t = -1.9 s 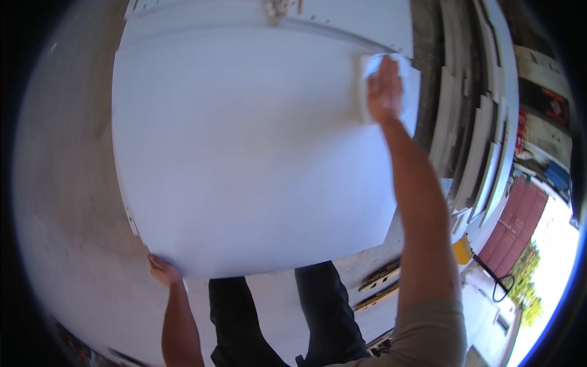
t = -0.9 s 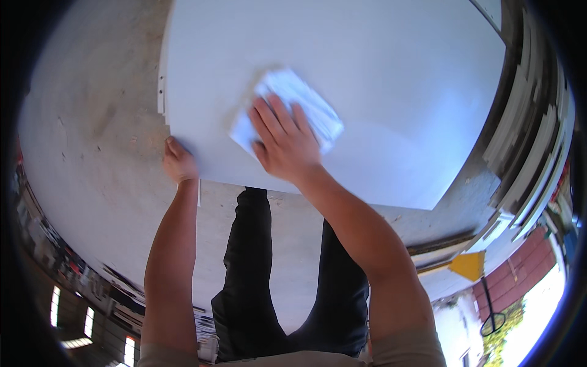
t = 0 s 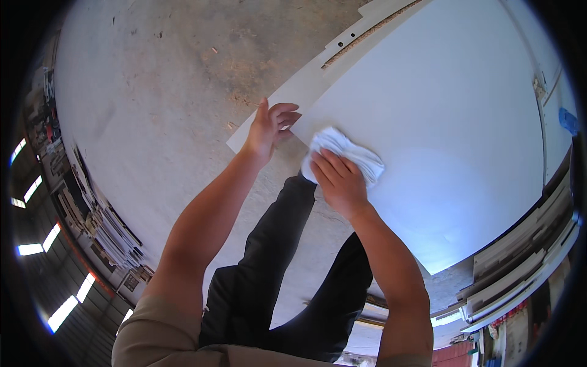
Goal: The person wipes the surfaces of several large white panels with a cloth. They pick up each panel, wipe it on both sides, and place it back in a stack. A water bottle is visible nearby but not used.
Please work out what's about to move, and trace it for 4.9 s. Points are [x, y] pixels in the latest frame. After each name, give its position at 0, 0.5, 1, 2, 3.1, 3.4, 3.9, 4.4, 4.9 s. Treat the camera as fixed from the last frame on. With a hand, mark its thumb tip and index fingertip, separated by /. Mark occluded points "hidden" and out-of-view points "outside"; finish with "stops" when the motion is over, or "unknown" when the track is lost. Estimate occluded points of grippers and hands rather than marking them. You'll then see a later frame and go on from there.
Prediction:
large white panel: [440, 128] [446, 143] [427, 150] [423, 199] [468, 243] [505, 122] [442, 143] [436, 141] [442, 129]
white cloth: [344, 156] [408, 252] [381, 281] [397, 334] [469, 305] [490, 293] [453, 269] [459, 247] [467, 241]
left hand: [263, 98]/[297, 106] [316, 154]/[333, 162] [367, 183]/[364, 176] [337, 285]/[335, 270] outside outside [389, 19]/[341, 12] [380, 34]/[339, 23] [375, 22]/[340, 6]
right hand: [324, 176]/[317, 162] [395, 259]/[394, 247] [388, 286]/[394, 270] [401, 337]/[424, 316] [515, 307]/[518, 298] [504, 291]/[510, 278] [466, 266]/[467, 257] [473, 242]/[475, 234] [479, 236]/[482, 224]

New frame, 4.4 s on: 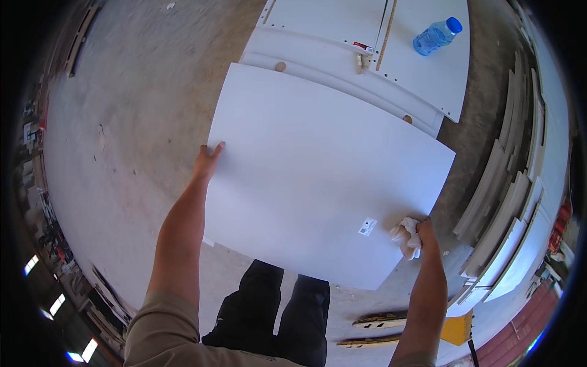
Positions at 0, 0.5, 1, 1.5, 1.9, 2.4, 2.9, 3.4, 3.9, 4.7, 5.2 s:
large white panel: [319, 174] [320, 162] [317, 166] [317, 166] [317, 166] [317, 166] [318, 161] [326, 158] [322, 163] [309, 157] [311, 149]
white cloth: [406, 237] [412, 227] [368, 256] [379, 253] [364, 256] [352, 302] [382, 260] [432, 174] [397, 155] [425, 131] [313, 85]
left hand: [223, 144]/[208, 148] [221, 136]/[204, 136] [292, 195]/[287, 186] [365, 252]/[360, 238] [352, 249]/[346, 245] [280, 134]/[270, 121] [283, 140]/[276, 122] [289, 159]/[282, 139] [291, 161]/[283, 141] [295, 169]/[287, 145] [299, 183]/[301, 162]
right hand: [416, 225]/[420, 216] [420, 217]/[423, 204] [381, 268]/[377, 247] [400, 270]/[381, 234] [374, 275]/[365, 247] [350, 317]/[352, 302] [371, 253]/[393, 255] [424, 165]/[443, 166] [371, 161]/[389, 144] [403, 124]/[421, 115] [291, 93]/[304, 71]

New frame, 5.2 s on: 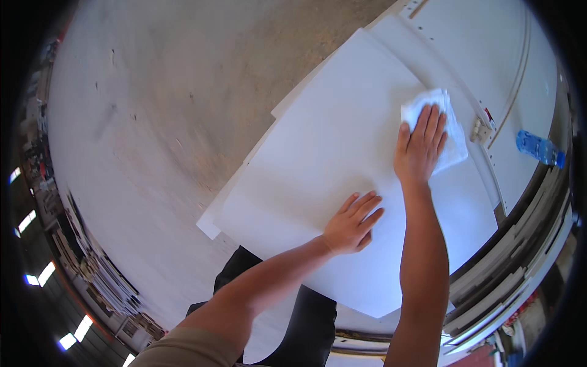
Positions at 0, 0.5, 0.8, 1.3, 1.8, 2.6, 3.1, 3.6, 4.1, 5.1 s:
large white panel: [367, 172] [381, 186] [379, 186] [377, 177] [374, 175] [367, 198] [374, 191] [380, 194] [384, 192] [379, 190]
white cloth: [434, 130] [323, 115] [341, 100] [367, 53] [324, 120] [340, 84] [248, 205] [248, 220] [233, 209] [240, 174]
left hand: [362, 227]/[377, 208] [296, 221]/[303, 203] [300, 222]/[306, 203] [301, 220]/[307, 203] [297, 218]/[302, 202] [306, 214]/[304, 202] [286, 262]/[283, 256] [300, 255]/[300, 252] stops
right hand: [405, 123]/[429, 106] [296, 135]/[308, 101] [307, 117]/[325, 84] [333, 60]/[354, 35] [291, 141]/[307, 108] [313, 93]/[326, 62] [251, 222]/[237, 200] [252, 241]/[237, 220] [232, 225]/[221, 203] [229, 177]/[222, 152]

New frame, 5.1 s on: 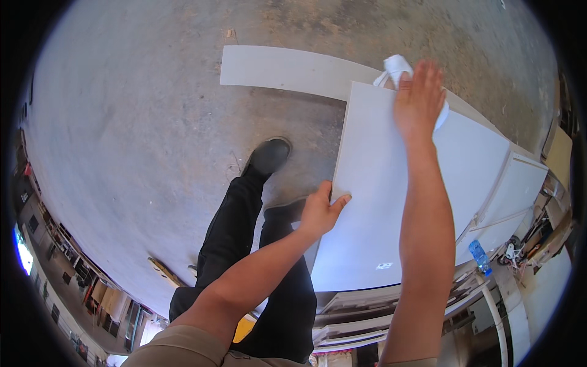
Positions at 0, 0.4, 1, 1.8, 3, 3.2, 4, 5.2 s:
large white panel: [411, 193] [415, 195] [408, 195] [354, 197] [393, 193] [394, 187] [381, 195] [387, 189]
white cloth: [411, 90] [364, 87] [464, 143] [334, 230] [434, 201] [425, 241] [400, 271] [416, 239]
left hand: [348, 196]/[336, 191] [349, 195]/[337, 190] [345, 193]/[338, 183] [335, 147]/[333, 142] [320, 154]/[327, 161] [317, 152]/[326, 161] [327, 154]/[325, 146] [318, 148]/[321, 144]
right hand: [398, 76]/[418, 58] [332, 87]/[352, 57] [448, 133]/[468, 130] [307, 232]/[333, 227] [420, 195]/[438, 194] [418, 231]/[430, 234] [389, 268]/[403, 268] [405, 235]/[421, 231]

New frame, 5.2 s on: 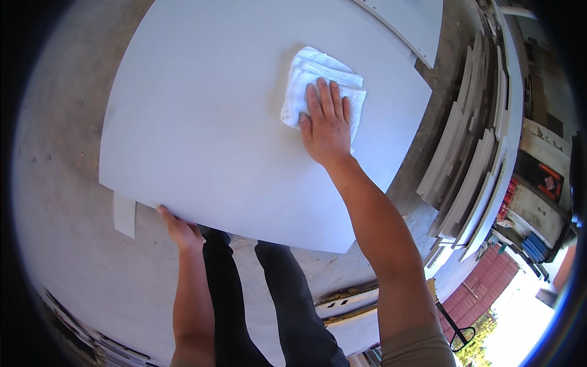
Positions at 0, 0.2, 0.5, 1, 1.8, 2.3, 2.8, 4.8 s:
large white panel: [259, 115] [262, 108] [260, 110] [263, 102] [264, 104] [271, 109] [338, 220] [508, 101]
white cloth: [323, 96] [335, 72] [336, 67] [330, 73] [410, 20] stops
left hand: [158, 208]/[170, 194] [158, 207]/[173, 196] [147, 198]/[160, 191] [141, 191]/[156, 187] [125, 191]/[138, 186] [84, 177]/[97, 170] [61, 264]/[74, 250] [494, 49]/[470, 52]
right hand: [306, 114]/[311, 86] [314, 91]/[322, 64] [342, 111]/[357, 82] [352, 84]/[370, 80] [425, 102]/[428, 105] [381, 183]/[368, 190] [402, 295]/[386, 294] [511, 145]/[507, 147]

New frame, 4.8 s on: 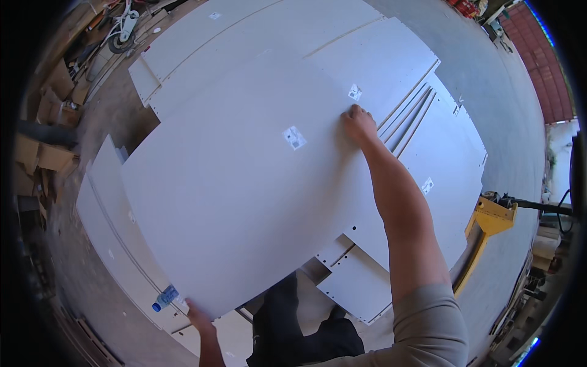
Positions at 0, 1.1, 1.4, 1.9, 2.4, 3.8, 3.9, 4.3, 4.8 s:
large white panel: [248, 170] [298, 104] [307, 108] [326, 102] [322, 107] [331, 101] [324, 102] [334, 89] [334, 89]
left hand: [185, 300]/[197, 298] [276, 223]/[272, 235] [260, 187]/[252, 197] [288, 188]/[276, 195] [262, 262]/[258, 263] [291, 284]/[287, 287] [290, 290]/[287, 293] [263, 331]/[263, 334] [228, 328]/[230, 330]
right hand: [347, 116]/[354, 111] [365, 124]/[375, 111] unknown

